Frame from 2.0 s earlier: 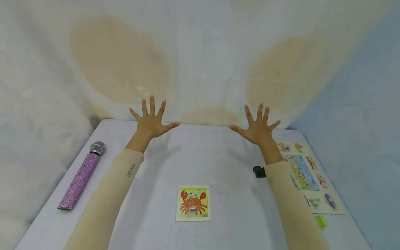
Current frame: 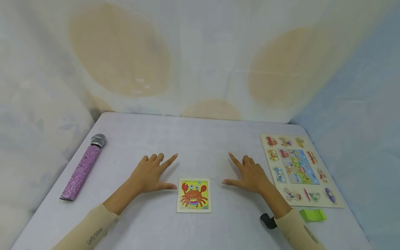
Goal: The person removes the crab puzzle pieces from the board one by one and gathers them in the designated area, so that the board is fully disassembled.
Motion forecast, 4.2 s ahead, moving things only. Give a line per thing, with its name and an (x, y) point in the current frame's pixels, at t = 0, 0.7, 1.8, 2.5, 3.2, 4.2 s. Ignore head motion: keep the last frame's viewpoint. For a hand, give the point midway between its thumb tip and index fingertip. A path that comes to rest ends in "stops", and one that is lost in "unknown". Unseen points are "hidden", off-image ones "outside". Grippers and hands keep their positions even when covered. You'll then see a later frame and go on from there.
left hand: (177, 172) (178, 189) (180, 193) stops
right hand: (227, 168) (222, 182) (198, 191) (188, 191) (187, 191) (188, 188)

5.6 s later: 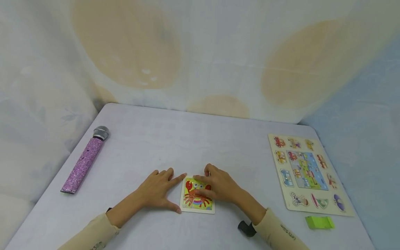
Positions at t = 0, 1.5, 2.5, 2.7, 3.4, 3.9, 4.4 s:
puzzle piece with red crab claw: (189, 185) (189, 184) (189, 185) (191, 184) (191, 185) (191, 184) (198, 181)
left hand: (185, 193) (185, 206) (185, 206) (185, 206) (184, 192) stops

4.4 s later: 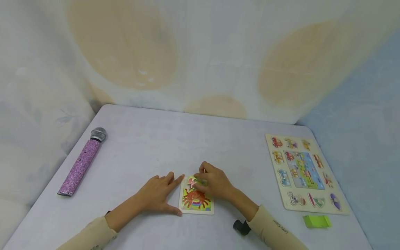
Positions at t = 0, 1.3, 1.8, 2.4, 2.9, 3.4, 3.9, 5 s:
puzzle piece with red crab claw: (196, 182) (223, 152) stops
right hand: (195, 181) (225, 153) (223, 153) (204, 182) (199, 190) (197, 190) (195, 189) (196, 186)

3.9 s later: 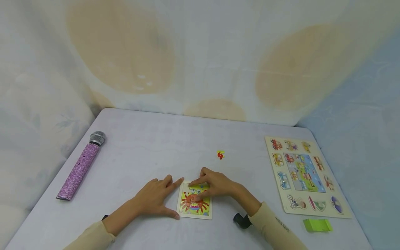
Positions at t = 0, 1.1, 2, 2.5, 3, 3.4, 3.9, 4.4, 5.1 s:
left hand: (183, 197) (183, 198) (183, 198) (189, 211) (189, 213) (189, 213) (185, 199) (184, 195) (184, 195)

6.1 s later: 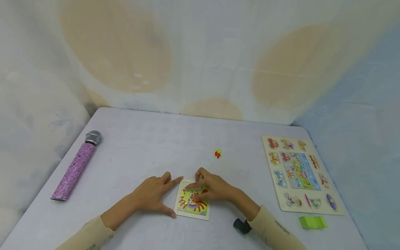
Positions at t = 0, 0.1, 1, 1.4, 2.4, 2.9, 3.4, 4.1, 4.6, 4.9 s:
yellow puzzle piece with crab eyes: (192, 193) (192, 193) (196, 189) (219, 172) (232, 156) stops
right hand: (190, 194) (189, 195) (200, 188) (221, 173) (235, 157) (236, 154) (228, 165) (208, 191) stops

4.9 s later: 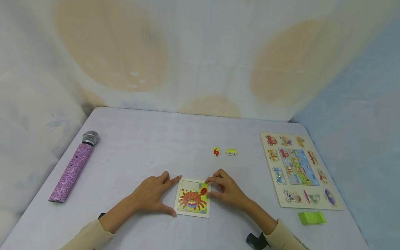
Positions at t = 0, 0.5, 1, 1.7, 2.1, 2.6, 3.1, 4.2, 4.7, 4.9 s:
puzzle piece with red crab claw: (204, 190) (203, 189) (203, 188) (202, 186) (215, 178) (238, 163) (246, 156) stops
right hand: (205, 190) (205, 188) (204, 186) (204, 185) (218, 178) (241, 163) (249, 156) (193, 188) (184, 195) (184, 195)

